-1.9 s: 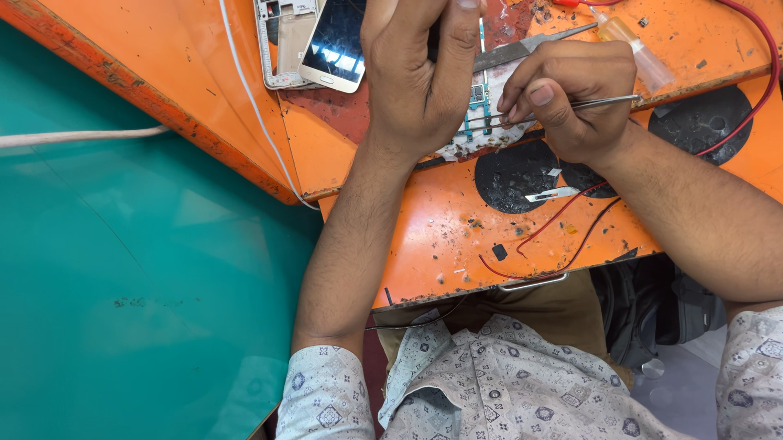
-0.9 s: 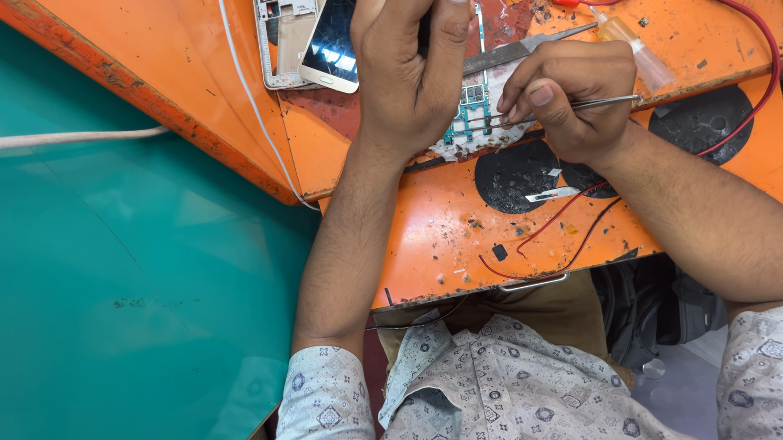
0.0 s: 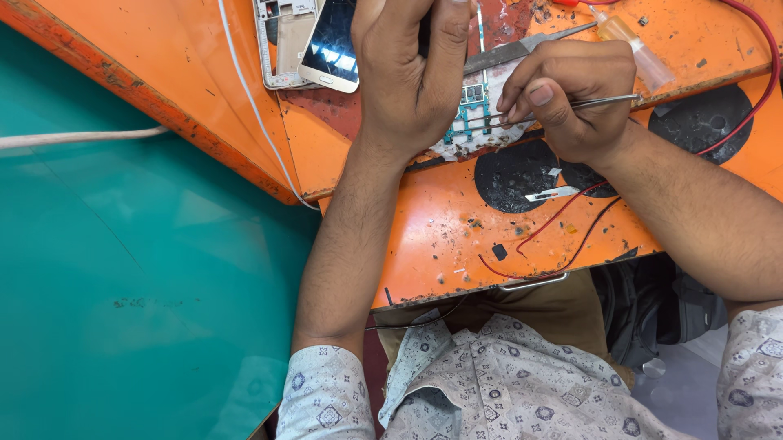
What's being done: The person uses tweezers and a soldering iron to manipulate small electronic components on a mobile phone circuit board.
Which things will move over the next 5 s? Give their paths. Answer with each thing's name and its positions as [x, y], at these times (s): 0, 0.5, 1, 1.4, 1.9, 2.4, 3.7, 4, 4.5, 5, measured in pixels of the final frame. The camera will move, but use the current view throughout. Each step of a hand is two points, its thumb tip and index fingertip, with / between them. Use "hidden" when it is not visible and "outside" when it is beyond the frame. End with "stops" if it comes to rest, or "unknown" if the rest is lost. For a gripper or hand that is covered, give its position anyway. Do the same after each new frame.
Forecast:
metal tweezers: [549, 110] [548, 110] [548, 111] [549, 111] [549, 110] [549, 111] [542, 99] [540, 101] [529, 108] [523, 113]
right hand: [538, 86]/[526, 114] [538, 85]/[525, 112] [538, 87]/[525, 114] [539, 90]/[526, 116] [537, 88]/[525, 115] [535, 88]/[525, 114] [489, 112]/[517, 101] [490, 114]/[517, 104] [483, 117]/[513, 110] [481, 126]/[510, 120]

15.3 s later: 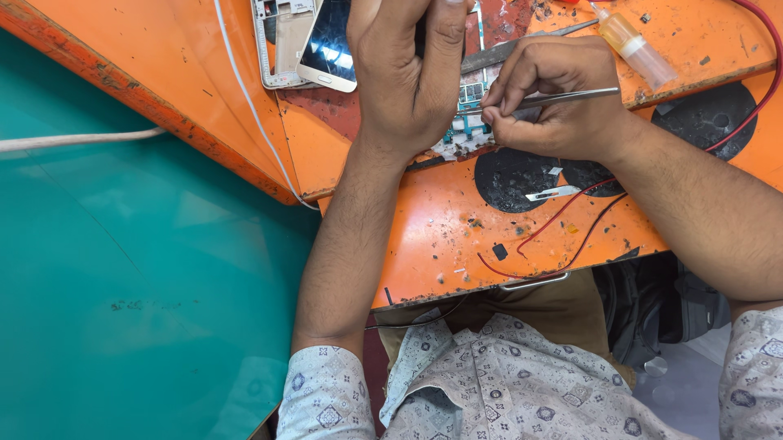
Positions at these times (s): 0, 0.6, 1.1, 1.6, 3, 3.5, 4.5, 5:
black-handled soldering tool: [421, 35] [428, 40] [424, 36] [420, 36] [423, 37] [428, 42] [435, 44] [427, 41]
left hand: outside/[468, 5] outside/[475, 5] outside/[468, 6] outside/[469, 5] outside/[473, 2] outside/[475, 4] [469, 2]/[481, 12] outside/[474, 12]

